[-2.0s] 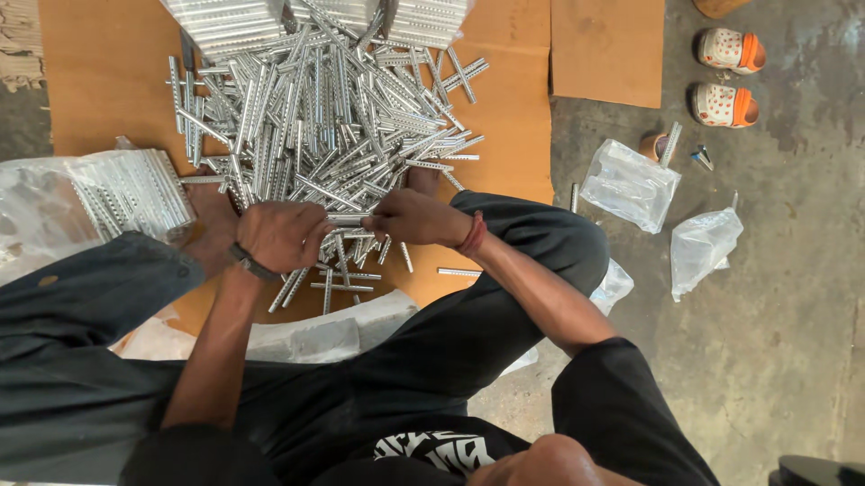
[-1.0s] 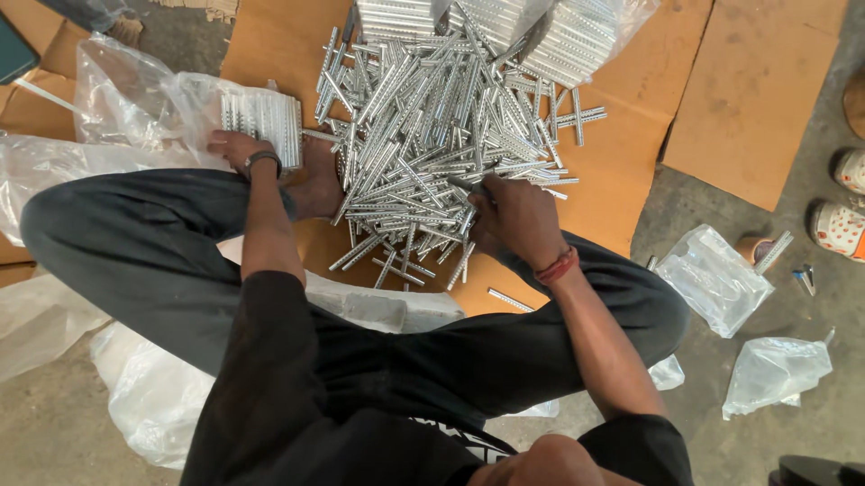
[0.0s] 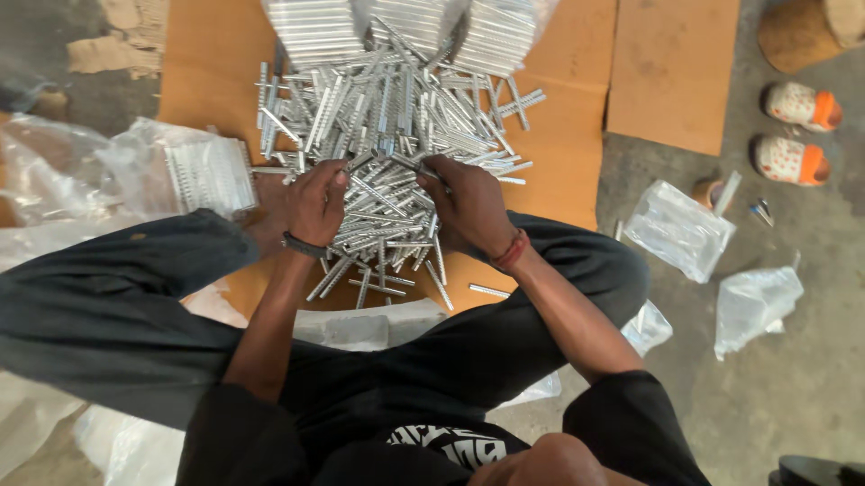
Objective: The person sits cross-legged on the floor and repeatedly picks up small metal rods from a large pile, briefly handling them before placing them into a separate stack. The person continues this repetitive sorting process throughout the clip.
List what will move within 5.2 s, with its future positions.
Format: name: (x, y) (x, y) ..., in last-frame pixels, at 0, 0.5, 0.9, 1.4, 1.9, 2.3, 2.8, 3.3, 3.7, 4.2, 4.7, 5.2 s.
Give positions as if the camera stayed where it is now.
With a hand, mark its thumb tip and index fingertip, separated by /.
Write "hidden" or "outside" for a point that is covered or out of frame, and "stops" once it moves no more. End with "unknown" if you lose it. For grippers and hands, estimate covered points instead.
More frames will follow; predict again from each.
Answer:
small dark metal tool: (409, 165) (404, 205) (429, 175) (421, 175) (404, 183) (377, 210) (376, 209) (388, 258) (393, 190) (383, 199) (387, 179) (386, 201)
silver metal rod: (343, 170) (366, 207) (345, 190) hidden hidden hidden hidden hidden hidden hidden hidden hidden
silver metal rod: hidden hidden hidden hidden (171, 162) (276, 176) (297, 182) (273, 166) hidden hidden hidden hidden
silver metal rod: hidden hidden hidden hidden hidden hidden hidden hidden hidden (168, 170) (320, 174) (347, 194)
left hand: (340, 173)/(344, 164) (375, 206)/(369, 209) (356, 189)/(346, 203) (205, 182)/(179, 176) (187, 156)/(184, 154) (246, 164)/(272, 169) (258, 165)/(284, 172) (246, 141)/(282, 161) (194, 175)/(176, 160) (198, 176)/(174, 175) (344, 168)/(331, 171) (363, 178)/(347, 193)
right hand: (419, 179)/(424, 168) (418, 212)/(424, 210) (448, 189)/(445, 179) (432, 187)/(435, 172) (415, 195)/(424, 188) (384, 218)/(397, 216) (385, 218)/(394, 211) (387, 242)/(390, 267) (406, 201)/(405, 221) (395, 209)/(396, 228) (397, 197)/(411, 201) (401, 213)/(414, 214)

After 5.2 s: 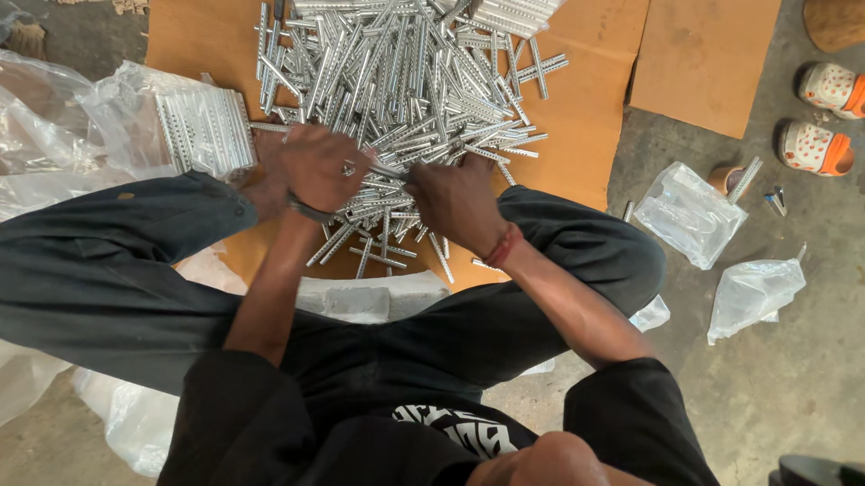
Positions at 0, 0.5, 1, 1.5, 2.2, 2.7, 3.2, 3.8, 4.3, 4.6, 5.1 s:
small dark metal tool: (395, 174) (401, 187) (413, 175) (404, 191) (392, 154) (391, 180) (423, 171) (413, 178) (397, 171) (412, 135) (408, 163)
silver metal rod: hidden hidden hidden hidden (329, 145) (353, 175) (364, 161) hidden hidden hidden hidden
silver metal rod: hidden hidden hidden hidden hidden hidden hidden hidden (192, 79) (341, 134) (364, 160)
left hand: (370, 147)/(352, 162) (356, 148)/(343, 164) (185, 119)/(160, 104) (199, 138)/(169, 137) (341, 139)/(336, 130) (369, 169)/(367, 169) (365, 165)/(363, 151) (210, 139)/(188, 134) (207, 95)/(197, 78) (347, 137)/(350, 122) (371, 164)/(377, 151)
right hand: (410, 189)/(424, 190) (409, 202)/(424, 205) (416, 187)/(436, 188) (405, 200)/(428, 201) (407, 170)/(420, 177) (407, 190)/(417, 186) (434, 188)/(439, 190) (417, 191)/(437, 197) (408, 183)/(425, 188) (419, 155)/(432, 153) (425, 175)/(432, 169)

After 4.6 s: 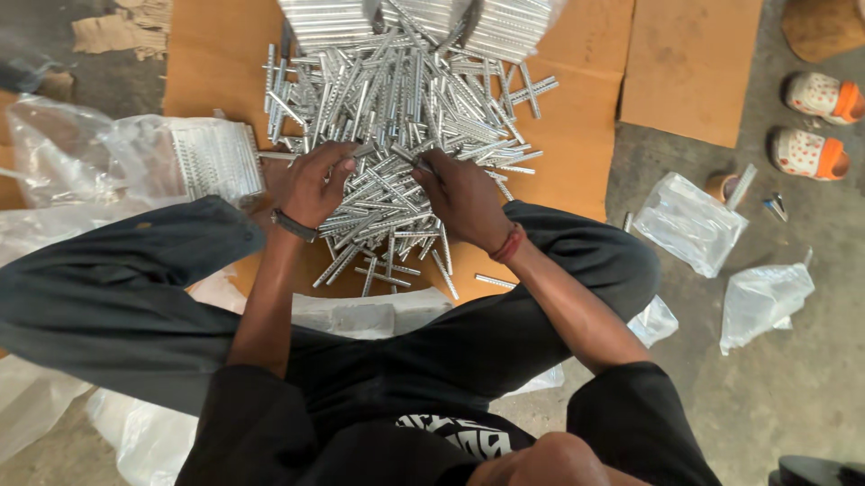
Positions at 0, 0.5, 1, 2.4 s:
small dark metal tool: (408, 157) (406, 183) (414, 196) (405, 167)
silver metal rod: (343, 159) (365, 182) (381, 196) hidden
left hand: (349, 161)/(352, 148) (372, 185)/(377, 173) (384, 192)/(376, 198) (311, 145)/(305, 139)
right hand: (415, 174)/(428, 173) (423, 193)/(429, 187) (421, 204)/(436, 204) (413, 187)/(412, 169)

